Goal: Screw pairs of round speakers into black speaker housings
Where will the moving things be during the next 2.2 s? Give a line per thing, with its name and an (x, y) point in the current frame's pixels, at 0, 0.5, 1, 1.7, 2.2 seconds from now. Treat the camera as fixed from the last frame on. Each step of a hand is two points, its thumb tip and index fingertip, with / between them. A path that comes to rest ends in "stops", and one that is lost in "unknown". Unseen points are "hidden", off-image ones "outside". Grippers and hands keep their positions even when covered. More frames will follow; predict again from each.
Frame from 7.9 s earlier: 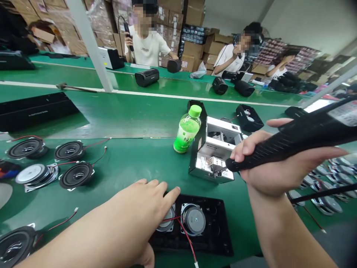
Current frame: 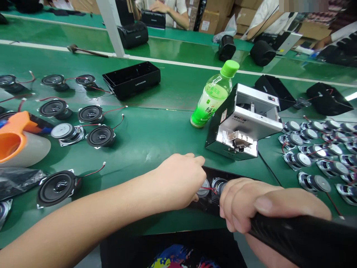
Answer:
black electric screwdriver: (296, 235) (311, 255) outside outside outside
black housing with two round speakers: (215, 194) (214, 192) (223, 195) (229, 196) (229, 196)
left hand: (196, 198)/(194, 184) (195, 197)/(193, 183) (202, 203)/(205, 182) (212, 170)/(215, 158) (210, 169)/(214, 158)
right hand: (287, 223)/(265, 218) (273, 234)/(258, 222) unknown

